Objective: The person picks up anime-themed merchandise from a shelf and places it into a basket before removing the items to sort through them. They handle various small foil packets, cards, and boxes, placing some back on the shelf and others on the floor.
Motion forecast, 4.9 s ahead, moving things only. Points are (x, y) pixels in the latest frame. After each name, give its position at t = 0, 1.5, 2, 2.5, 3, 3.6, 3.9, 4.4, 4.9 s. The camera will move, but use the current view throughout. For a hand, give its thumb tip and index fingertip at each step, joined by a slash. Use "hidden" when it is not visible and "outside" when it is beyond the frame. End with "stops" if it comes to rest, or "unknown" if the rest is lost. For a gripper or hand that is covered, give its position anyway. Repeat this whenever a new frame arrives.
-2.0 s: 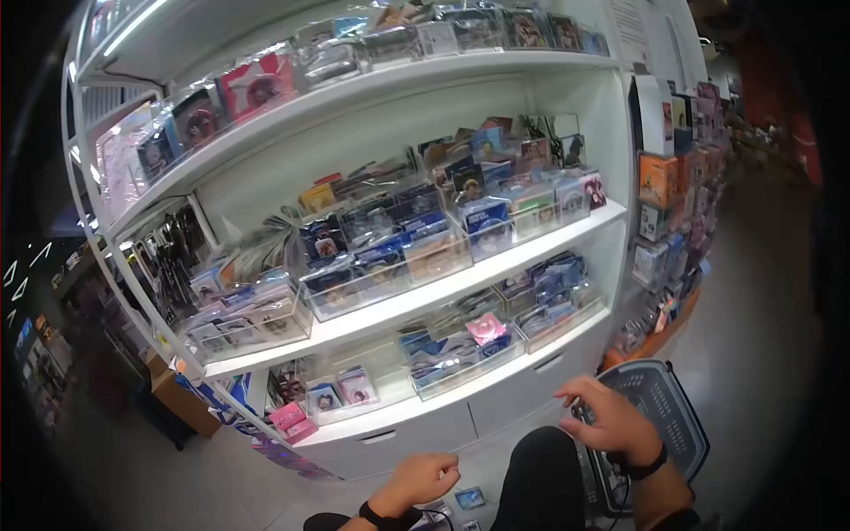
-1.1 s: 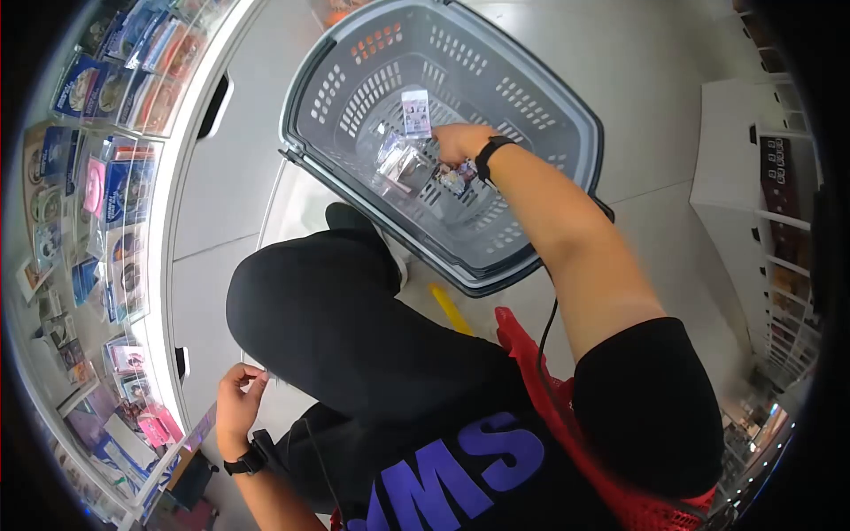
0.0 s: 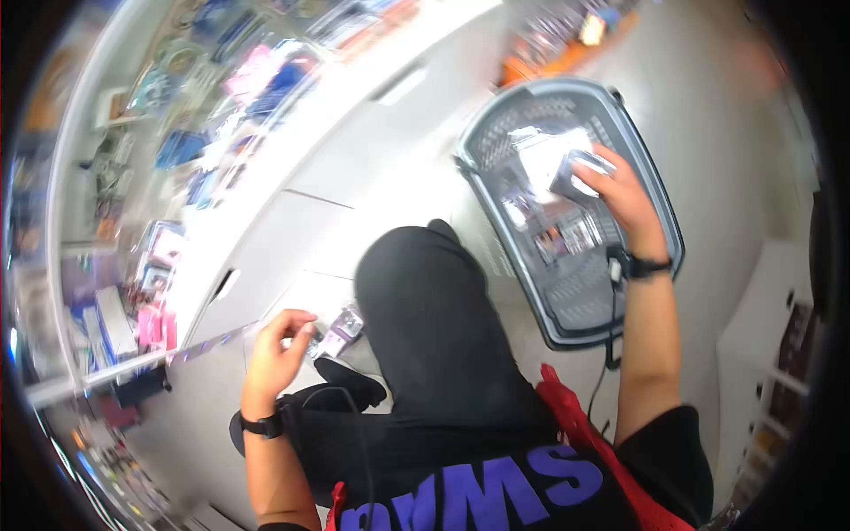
stack of white-backed card packs: (560, 162) (165, 303) (172, 298) (156, 303) (142, 222) (155, 224) (157, 226) hidden hidden
left hand: (311, 329)/(311, 321) (173, 322)/(159, 328) (188, 313)/(171, 304) (174, 318)/(139, 306) (202, 321)/(182, 297) (206, 318)/(193, 297) (210, 317)/(198, 297) stops
right hand: (579, 168)/(569, 149) (187, 288)/(162, 298) (180, 299)/(151, 290) (161, 294)/(149, 286) (137, 213)/(126, 209) (149, 216)/(139, 211) (155, 212)/(140, 214) (165, 259)/(151, 243) (155, 251)/(143, 249)

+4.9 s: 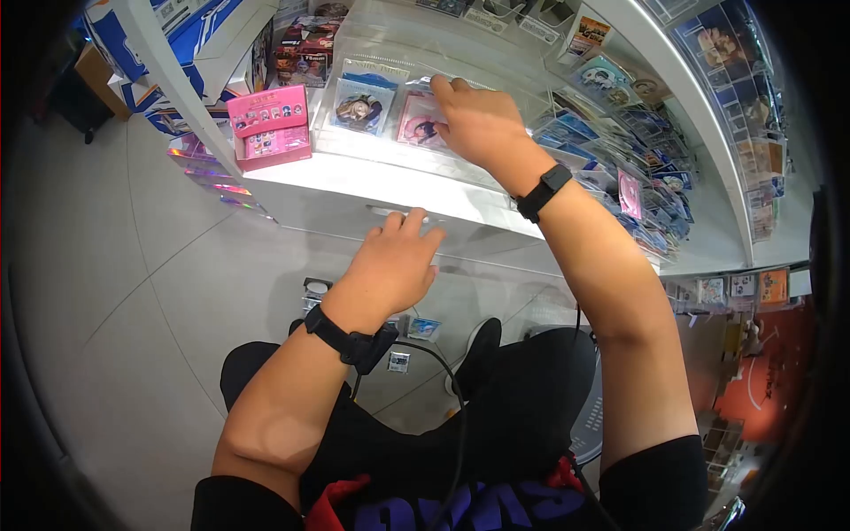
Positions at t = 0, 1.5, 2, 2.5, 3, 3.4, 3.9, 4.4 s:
stack of white-backed card packs: hidden (490, 121) (487, 125) (490, 128) (487, 126) (487, 127) (481, 126) (493, 138)
left hand: (428, 268)/(436, 237) (430, 273)/(436, 240) (430, 276)/(434, 242) (429, 278)/(429, 248) stops
right hand: (448, 118)/(443, 91) (516, 108)/(508, 103) (504, 120)/(497, 96) (500, 113)/(492, 98) (508, 107)/(497, 98) (506, 117)/(495, 104) (500, 121)/(490, 97) (510, 116)/(498, 106)

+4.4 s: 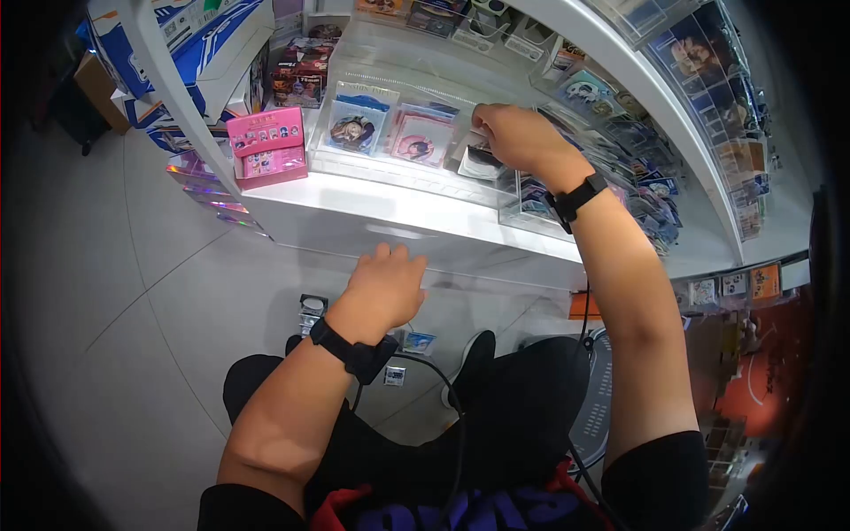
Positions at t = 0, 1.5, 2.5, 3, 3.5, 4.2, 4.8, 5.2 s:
stack of white-backed card packs: (479, 155) (476, 150) (486, 173) stops
left hand: (421, 294)/(419, 266) (420, 294)/(416, 267) (440, 266)/(441, 241) (463, 299)/(462, 289) (487, 351)/(480, 350) (421, 347)/(415, 340) (422, 355)/(411, 348) (418, 355)/(413, 346)
right hand: (496, 134)/(484, 125) (484, 153)/(489, 127) (544, 184)/(560, 169) (646, 396)/(644, 395) (574, 407)/(571, 405) (534, 393)/(534, 394) (542, 379)/(542, 373) (533, 371)/(539, 367)

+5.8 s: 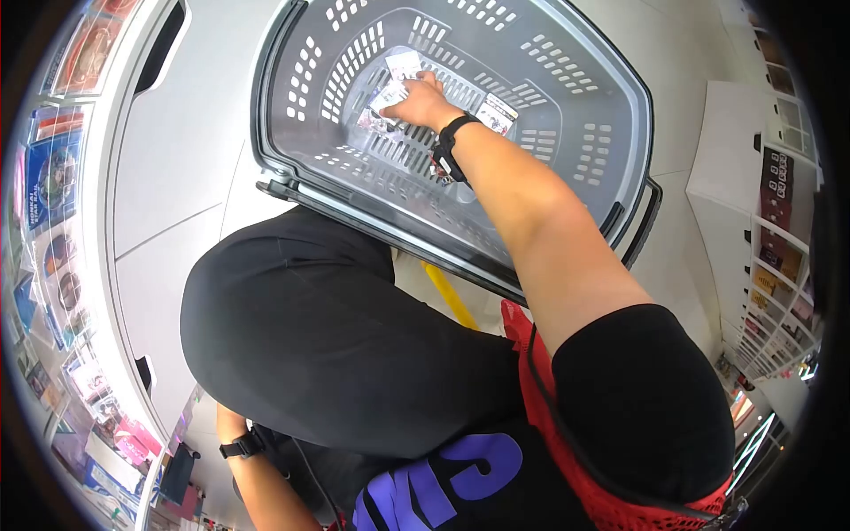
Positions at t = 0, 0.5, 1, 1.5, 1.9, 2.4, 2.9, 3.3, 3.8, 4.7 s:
long white and lilac card packet: (404, 65) (390, 76) (370, 84) (368, 91) (367, 63) hidden outside (144, 522) (100, 458) (110, 458)
character badge in clear sleeve: (379, 119) (370, 109) (364, 106) (357, 111) (348, 100) hidden outside outside (152, 530) (144, 508)
bunch of silver foil packets: (390, 97) (381, 94) (369, 97) (373, 102) (378, 77) outside (194, 527) (171, 497) (156, 477) (162, 486)
left hand: (244, 380)/(243, 371) (248, 378)/(248, 371) (262, 379)/(259, 370) (261, 369)/(260, 360) (247, 360)/(249, 353) outside/(181, 511) (184, 530)/(164, 509) (170, 503)/(151, 478) (161, 487)/(143, 457) (164, 500)/(137, 465)
right hand: (381, 115)/(403, 89) (371, 109)/(396, 84) (358, 117)/(378, 94) (361, 110)/(377, 94) (366, 78)/(375, 61) unknown

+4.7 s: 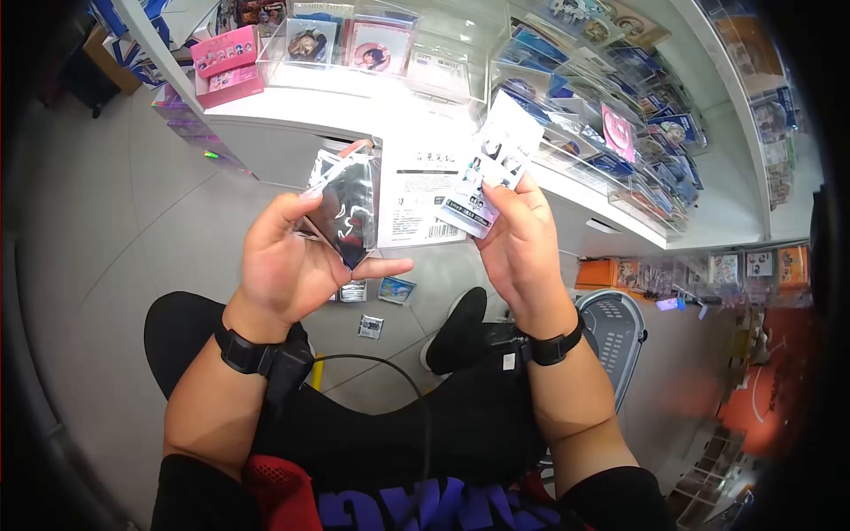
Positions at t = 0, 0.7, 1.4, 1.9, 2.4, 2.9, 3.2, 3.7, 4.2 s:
long white and lilac card packet: (491, 165) (478, 154) (485, 164) (465, 163) (459, 166) (432, 184) (438, 186) (483, 178) (476, 188)
character badge in clear sleeve: (422, 192) (490, 226) (520, 246) (500, 243) (489, 241) (475, 249) (471, 250) (455, 234) (409, 195)
bunch of silver foil packets: (345, 203) (359, 218) (352, 222) (393, 264) (406, 276) (426, 261) (434, 269) (427, 263) (399, 235)
left hand: (310, 191)/(367, 148) (316, 180)/(369, 150) (287, 178)/(367, 160) (378, 227)/(433, 223) (401, 241)/(404, 230) (418, 262)/(422, 238) (429, 274)/(425, 251) (415, 257)/(415, 233) (373, 229)/(390, 206)
right hand: (492, 179)/(482, 151) (495, 186)/(464, 189) (507, 190)/(435, 184) (490, 189)/(413, 179) (488, 187)/(414, 182) (472, 198)/(401, 194) (472, 207)/(406, 194) (487, 195)/(456, 172) (481, 193)/(501, 166)

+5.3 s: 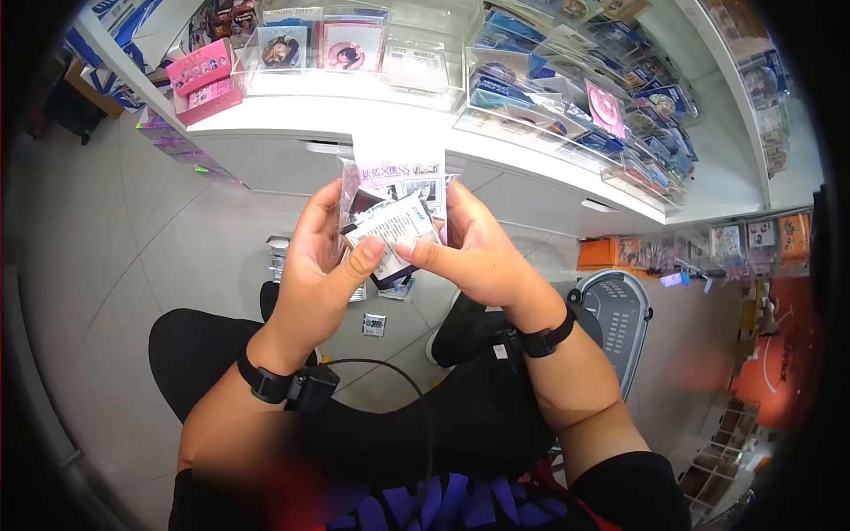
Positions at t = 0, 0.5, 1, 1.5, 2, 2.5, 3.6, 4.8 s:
gray plastic shopping basket: (612, 325) (612, 325) (612, 325) (612, 325) (599, 366) (577, 391) (533, 381) (533, 381)
long white and lilac card packet: (398, 173) (402, 181) (440, 214) (497, 254) (513, 279) (499, 290) hidden hidden
character badge in clear sleeve: (361, 192) (448, 204) (481, 242) (520, 305) (532, 306) (488, 316) hidden hidden
bunch of silver foil packets: (392, 236) (407, 256) (432, 281) (474, 322) (487, 335) (472, 314) (409, 228) (413, 242)
colorful red anime foil packet: hidden hidden hidden hidden hidden (520, 392) (520, 392) (540, 396)
white anime foil packet: hidden hidden hidden hidden hidden (574, 421) (553, 393) (545, 401)
left hand: (380, 238)/(362, 178) (401, 251)/(394, 204) (414, 278)/(429, 230) (473, 324)/(477, 266) (493, 335)/(490, 287) (471, 321)/(472, 297) (406, 243)/(404, 227) (415, 241)/(415, 216)
right hand: (399, 246)/(397, 187) (444, 215)/(412, 198) (476, 272)/(448, 236) (670, 341)/(676, 312) (543, 415)/(572, 390) (525, 467)/(541, 446) (509, 396)/(522, 382) (534, 403)/(536, 396)

